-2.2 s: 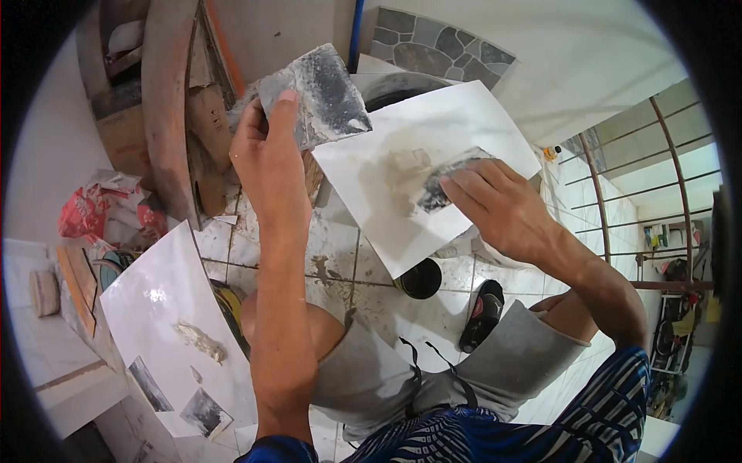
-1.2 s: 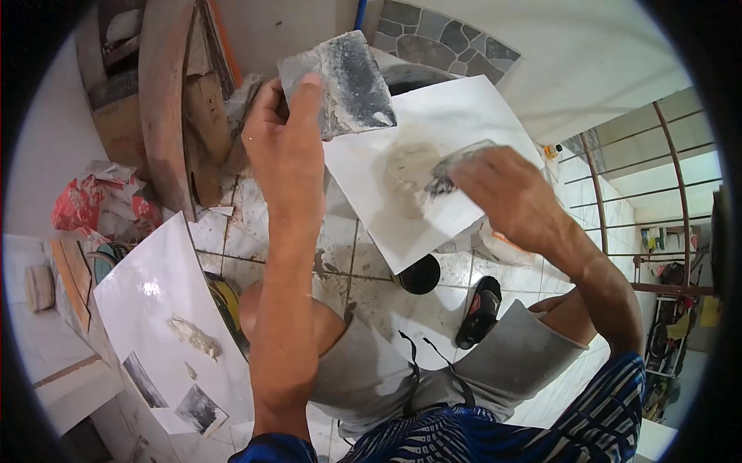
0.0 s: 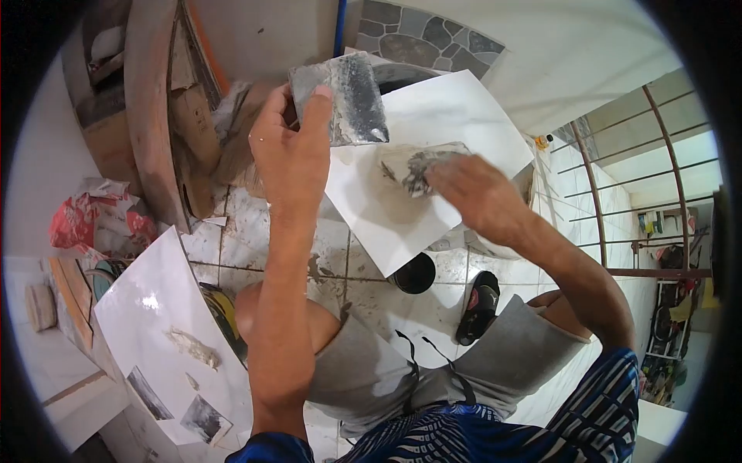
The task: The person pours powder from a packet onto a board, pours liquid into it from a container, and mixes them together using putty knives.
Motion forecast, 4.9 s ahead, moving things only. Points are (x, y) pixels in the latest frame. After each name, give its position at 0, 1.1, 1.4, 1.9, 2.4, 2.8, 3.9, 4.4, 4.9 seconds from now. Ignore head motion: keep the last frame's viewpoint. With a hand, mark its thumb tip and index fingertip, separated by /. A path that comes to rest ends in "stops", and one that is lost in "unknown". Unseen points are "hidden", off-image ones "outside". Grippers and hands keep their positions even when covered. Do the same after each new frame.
small putty knife with grey grip and red back: (340, 101) (409, 125) (421, 134) (466, 137) (449, 135) (450, 140) (429, 151) (431, 155) (400, 111)
wide putty knife with black grip: (436, 168) (494, 164) (493, 160) (477, 145) (474, 159) (520, 134) (519, 177) (494, 174) (493, 165)
left hand: (320, 87)/(319, 87) (395, 140)/(382, 109) (423, 148)/(400, 126) (475, 161)/(461, 142) (456, 154)/(441, 137) (452, 158)/(434, 144) (390, 165)/(410, 144) (396, 172)/(408, 146) (386, 132)/(360, 98)
right hand: (455, 196)/(436, 172) (524, 174)/(522, 170) (512, 167)/(512, 163) (481, 164)/(485, 148) (487, 189)/(494, 174) (532, 157)/(539, 157) (548, 226)/(554, 191) (525, 230)/(531, 198) (518, 194)/(522, 175)

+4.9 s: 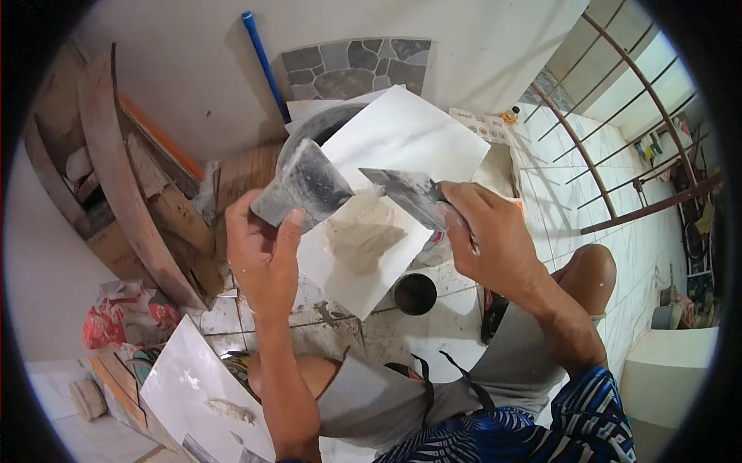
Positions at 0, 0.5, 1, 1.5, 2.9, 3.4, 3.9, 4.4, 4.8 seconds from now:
small putty knife with grey grip and red back: (303, 188) (361, 200) (315, 202) (330, 217) (309, 193) (329, 212) (312, 203) (315, 208) (339, 187)
wide putty knife with black grip: (412, 197) (405, 211) (457, 191) (425, 195) (437, 203) (397, 180) (408, 240) (406, 186) (355, 233)
left hand: (296, 213)/(266, 191) (367, 216)/(352, 172) (311, 218)/(295, 200) (308, 237)/(294, 218) (299, 207)/(286, 181) (310, 207)/(308, 171) (294, 202)/(290, 168) (292, 201)/(305, 191) (310, 204)/(329, 184)
right hand: (449, 214)/(446, 194) (420, 208)/(427, 194) (487, 200)/(486, 186) (464, 209)/(464, 195) (470, 216)/(464, 206) (452, 198)/(436, 179) (453, 248)/(422, 232) (450, 219)/(442, 196) (415, 260)/(376, 233)

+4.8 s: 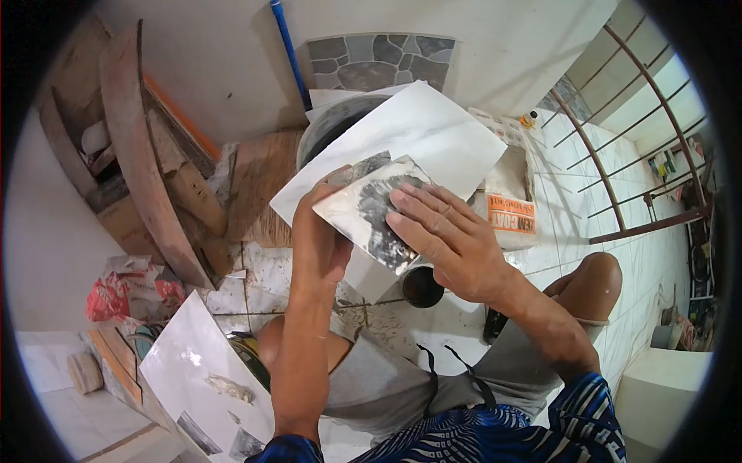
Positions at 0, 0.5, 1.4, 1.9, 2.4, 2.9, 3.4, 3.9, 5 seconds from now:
small putty knife with grey grip and red back: (362, 170) (350, 191) (351, 201) (346, 184) (309, 176) (324, 177) (348, 169) (326, 177) (242, 173)
wide putty knife with black grip: (377, 214) (435, 198) (427, 225) (386, 175) (414, 214) (412, 187) (417, 197) (439, 161) (408, 117)
left hand: (334, 184)/(352, 167) (324, 185)/(339, 163) (327, 189)/(345, 166) (312, 174)/(317, 142) (277, 173)/(278, 147) (320, 177)/(294, 149) (355, 178)/(330, 149) (321, 192)/(313, 174) (237, 189)/(222, 177)
right hand: (431, 245)/(397, 214) (476, 216)/(451, 191) (432, 187)/(432, 203) (446, 192)/(417, 171) (448, 220)/(418, 209) (435, 190)/(440, 179) (438, 185)/(442, 182) (478, 177)/(478, 165) (423, 120)/(421, 109)

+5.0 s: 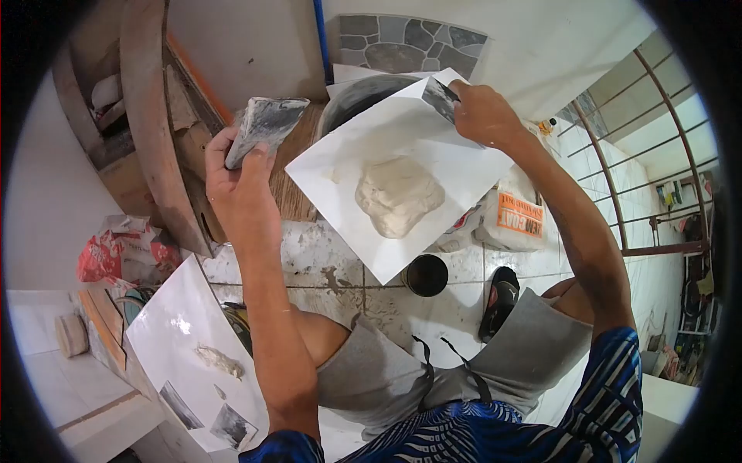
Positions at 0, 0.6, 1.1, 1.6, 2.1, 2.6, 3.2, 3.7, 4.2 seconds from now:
small putty knife with grey grip and red back: (267, 127) (255, 129) (256, 128) (275, 120) (276, 118) (268, 122) (284, 125) (361, 152) (373, 157)
wide putty knife with black grip: (441, 100) (347, 168) (357, 180) (404, 130) (395, 180) (349, 120) (399, 165) (443, 130) (418, 192)
left hand: (259, 143)/(243, 129) (248, 146)/(234, 132) (251, 143)/(237, 129) (265, 139)/(252, 124) (264, 133)/(254, 120) (253, 138)/(248, 127) (270, 131)/(256, 120) (347, 144)/(342, 137) (357, 145)/(372, 145)
right hand: (455, 105)/(454, 94) (378, 155)/(359, 148) (390, 166)/(359, 174) (431, 130)/(405, 132) (426, 169)/(395, 171) (389, 123)/(361, 114) (432, 157)/(410, 154) (472, 147)/(484, 148) (450, 217)/(428, 187)

